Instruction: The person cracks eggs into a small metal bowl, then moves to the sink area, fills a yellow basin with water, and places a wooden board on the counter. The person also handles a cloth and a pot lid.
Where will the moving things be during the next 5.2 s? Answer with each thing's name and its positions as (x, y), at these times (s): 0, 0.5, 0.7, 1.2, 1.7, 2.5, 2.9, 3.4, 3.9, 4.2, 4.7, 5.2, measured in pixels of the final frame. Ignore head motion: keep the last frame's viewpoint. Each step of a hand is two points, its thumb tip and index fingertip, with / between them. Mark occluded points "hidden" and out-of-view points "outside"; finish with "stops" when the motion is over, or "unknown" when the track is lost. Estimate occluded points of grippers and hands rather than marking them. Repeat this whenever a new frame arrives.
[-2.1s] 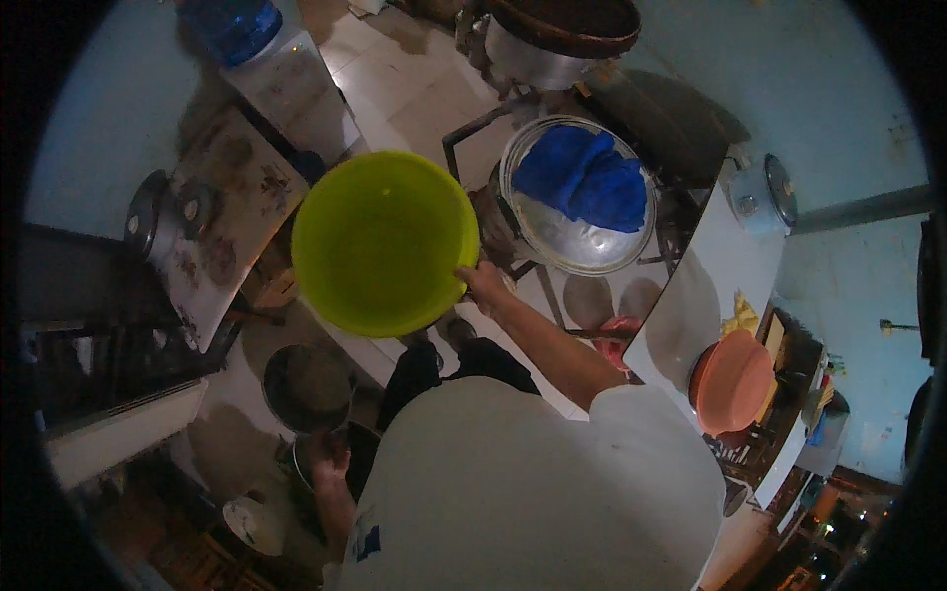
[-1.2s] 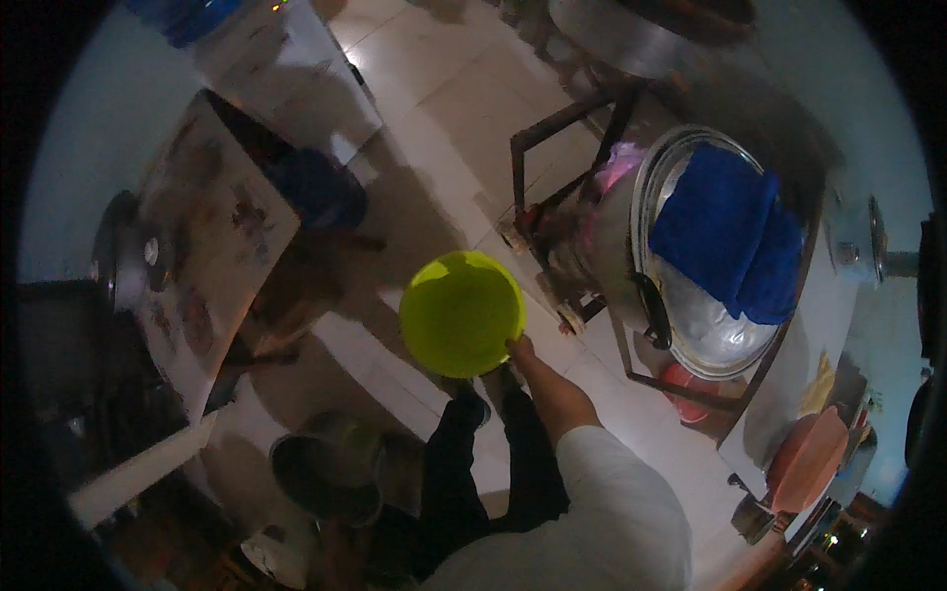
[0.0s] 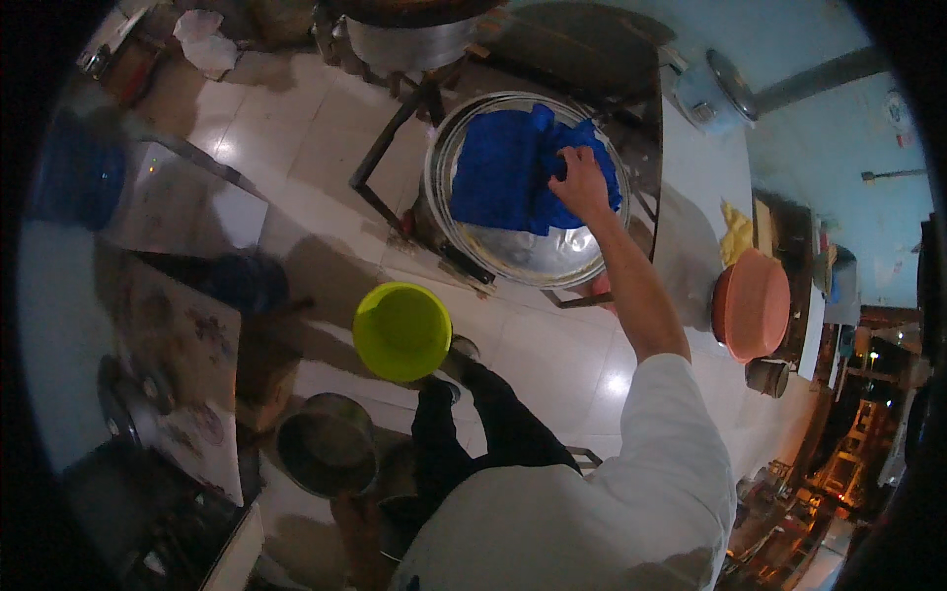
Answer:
small straight-sided steel pot: (327, 445) (328, 449) (331, 449) (333, 451) (340, 463) (339, 469) (330, 453) (337, 455) stops
large metal pot lid: (531, 192) (542, 202) (543, 204) (544, 204) (544, 204) (544, 204) (544, 199) (560, 189) (615, 146) (613, 133) (592, 140) (550, 203)
blue cloth: (530, 170) (537, 183) (538, 183) (544, 183) (544, 183) (544, 183) (541, 181) (564, 161) (621, 105) (620, 88) (599, 105) (542, 180)
left hand: (368, 496)/(354, 484) (354, 496)/(356, 491) (374, 503)/(359, 492) (369, 499)/(359, 493) (374, 495)/(364, 487) (376, 509)/(363, 500) (356, 500)/(351, 490) (379, 504)/(362, 494) (365, 486)/(367, 485) stops
right hand: (556, 181)/(563, 156) (567, 194)/(577, 166) (571, 193)/(585, 166) (493, 359)/(493, 356) (463, 370)/(464, 363) (506, 369)/(500, 368) (565, 189)/(588, 164) (608, 169)/(626, 147) (666, 136)/(661, 131) (657, 114)/(646, 112) (647, 130)/(648, 121) (576, 184)/(597, 159)

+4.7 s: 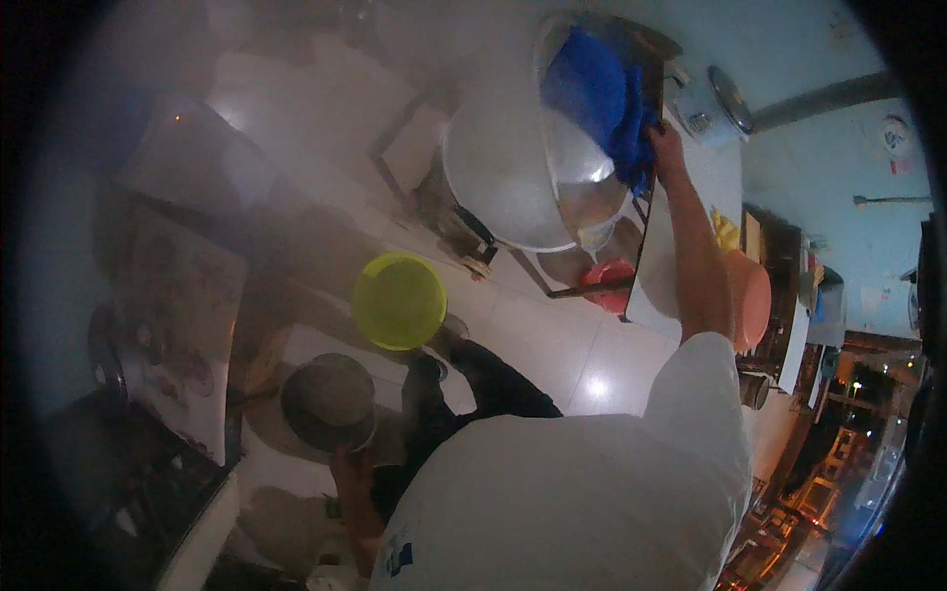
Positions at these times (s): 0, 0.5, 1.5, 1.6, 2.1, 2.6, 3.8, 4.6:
yellow-green plastic basin: (400, 301) (400, 301) (400, 301) (400, 301) (400, 301) (374, 295) (303, 23) outside
small straight-sided steel pot: (329, 403) (334, 403) (347, 409) (349, 408) (360, 420) (338, 405) (207, 99) (170, 26)
large metal pot lid: (595, 133) (552, 186) (548, 173) (548, 173) (548, 173) (548, 173) hidden hidden
blue cloth: (604, 103) (547, 165) (545, 159) (545, 159) (545, 159) (545, 159) hidden hidden
left hand: (363, 451)/(359, 445) (366, 448)/(363, 439) (386, 460)/(371, 451) (383, 454)/(366, 443) (375, 448)/(372, 443) (382, 449)/(365, 437) (205, 125)/(208, 126) (173, 32)/(178, 29)
right hand: (643, 128)/(645, 121) (577, 170)/(598, 151) (563, 233)/(565, 233) (505, 303)/(506, 302) (435, 302)/(439, 307) (408, 296)/(417, 292) (345, 29)/(349, 33) outside

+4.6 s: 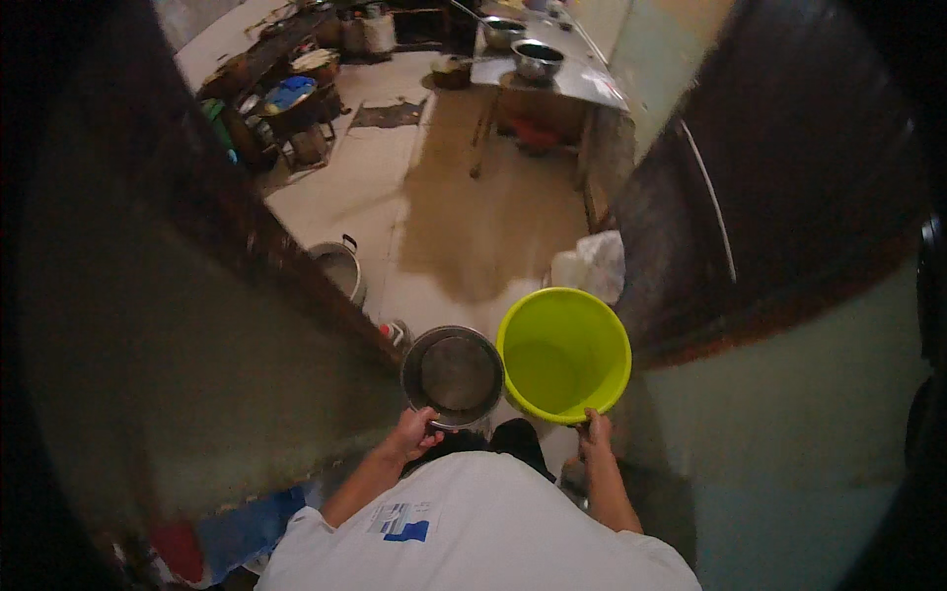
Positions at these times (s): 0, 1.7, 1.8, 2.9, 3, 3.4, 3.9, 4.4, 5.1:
yellow-green plastic basin: (564, 355) (397, 61) (396, 59) (362, 14) (359, 14) (343, 8) (335, 1) stops
small straight-sided steel pot: (451, 377) (339, 27) (338, 26) (310, 4) (307, 5) (298, 7) (297, 10) (294, 24) (299, 13)
left hand: (432, 412)/(440, 420) (335, 77)/(338, 79) (334, 74)/(337, 77) (304, 32)/(305, 34) (301, 32)/(302, 33) (294, 32)/(294, 34) (296, 33)/(295, 34) (300, 45)/(297, 49) (301, 37)/(293, 38)
right hand: (588, 408)/(588, 406) (416, 69)/(417, 70) (415, 66)/(416, 67) (381, 11)/(381, 12) (377, 10)/(376, 12) (360, 3)/(360, 4) outside stops

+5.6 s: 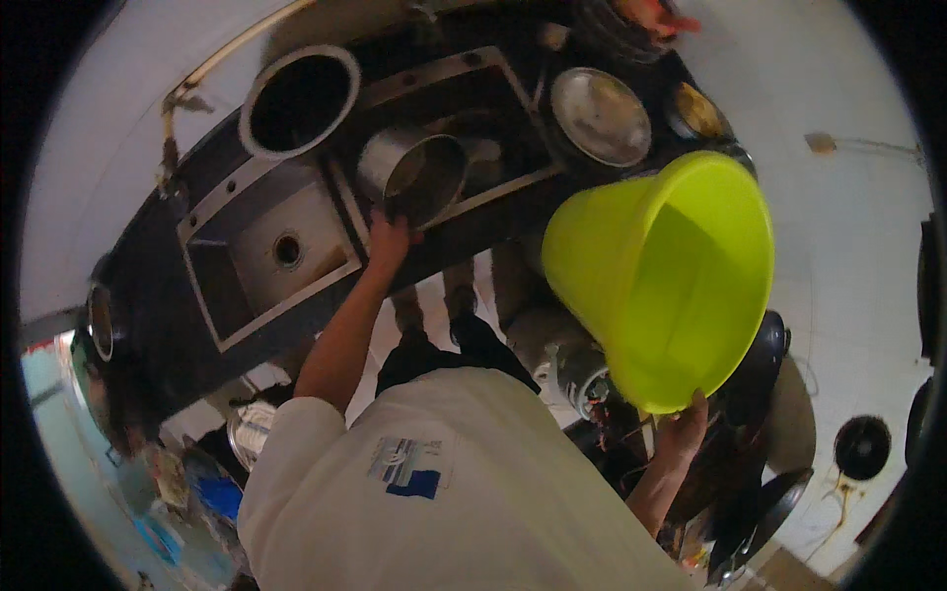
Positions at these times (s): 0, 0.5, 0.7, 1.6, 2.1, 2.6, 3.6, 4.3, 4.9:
yellow-green plastic basin: (673, 281) (783, 323) (787, 326) (406, 205) (187, 326) (193, 303) (238, 256) (229, 261) (229, 261)
small straight-sided steel pot: (414, 176) (621, 238) (637, 242) (654, 235) (664, 230) stops
left hand: (405, 218)/(391, 202) (600, 250)/(603, 255) (620, 255)/(618, 266) (271, 333)/(279, 315) (204, 415)/(213, 384) (226, 375)/(228, 360) (247, 319)/(253, 311) (294, 325)/(311, 318) (302, 147)/(312, 149)
right hand: (698, 393)/(695, 377) (756, 438)/(755, 422) (761, 446)/(757, 430) (563, 312)/(554, 272) (259, 311)/(264, 302) (245, 290)/(255, 282) (187, 173)/(172, 158) (235, 161)/(231, 137) (436, 16)/outside

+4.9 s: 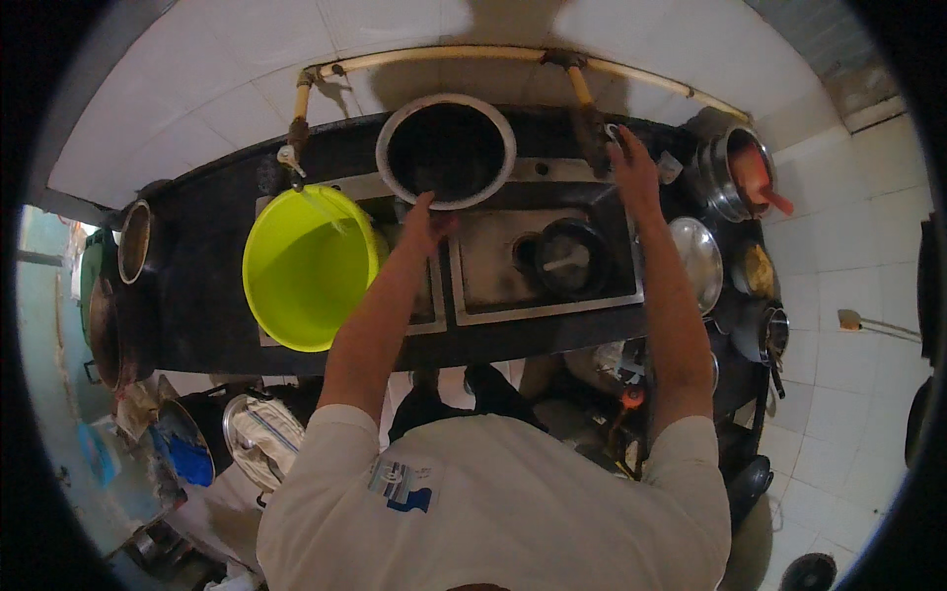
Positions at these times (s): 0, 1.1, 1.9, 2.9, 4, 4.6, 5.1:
wide-rimmed metal bowl with dark interior: (445, 152) (568, 249) (496, 270) (493, 243) (183, 330) (196, 330) (206, 330)
shiny steel mixing bowl: (136, 241) (136, 241) (136, 241) (136, 241) (138, 243) (143, 239) (102, 240)
left hand: (432, 193)/(435, 196) (519, 277)/(520, 278) (478, 313)/(472, 297) (383, 486)/(387, 485) (150, 258)/(155, 256) (156, 254)/(157, 249) (111, 261)/(115, 254)
right hand: (616, 143)/(625, 124) (619, 140)/(606, 121) (573, 280)/(570, 272) (548, 305)/(538, 281) (241, 324)/(252, 323) (255, 331)/(264, 327) (262, 338)/(270, 327)

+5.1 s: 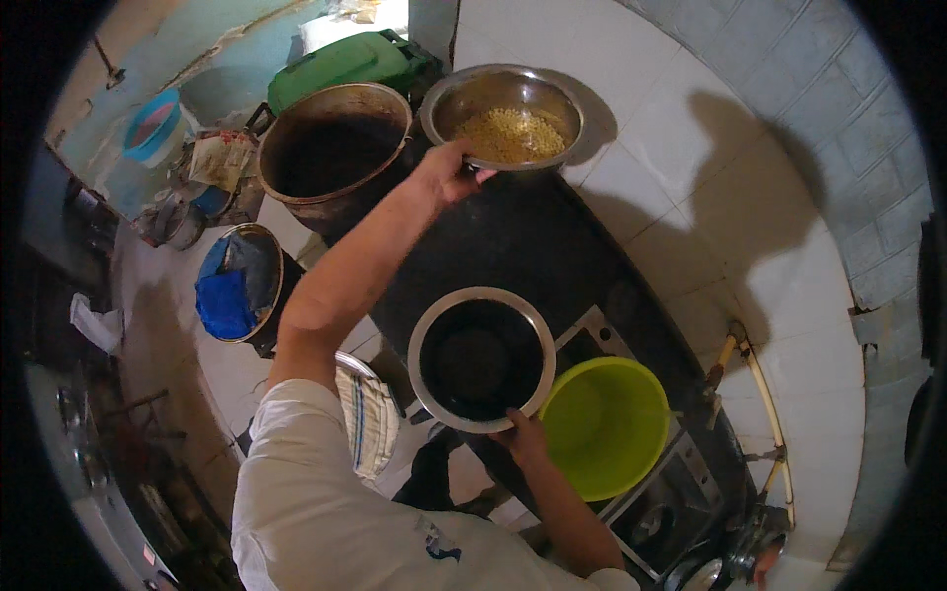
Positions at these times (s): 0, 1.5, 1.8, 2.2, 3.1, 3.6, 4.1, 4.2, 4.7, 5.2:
shiny steel mixing bowl: (502, 121) (343, 143) (344, 109) (344, 83) (555, 367) (649, 446) (622, 465) (611, 462) (627, 490) (662, 508)
left hand: (473, 144)/(477, 142) (333, 135)/(336, 126) (332, 112)/(354, 87) (320, 93)/(349, 58) (464, 315)/(477, 285) (611, 399)/(614, 385) (553, 435)/(559, 409) (538, 438)/(540, 406) (550, 465)/(555, 428) (661, 489)/(688, 472)
right hand: (505, 415)/(509, 406) (498, 417)/(498, 409) (498, 413)/(498, 404) (496, 409)/(492, 405) (558, 480)/(538, 467) (645, 474)/(633, 466) (616, 489)/(609, 479) (600, 491)/(598, 479) (600, 518)/(602, 505) (624, 534)/(619, 524)

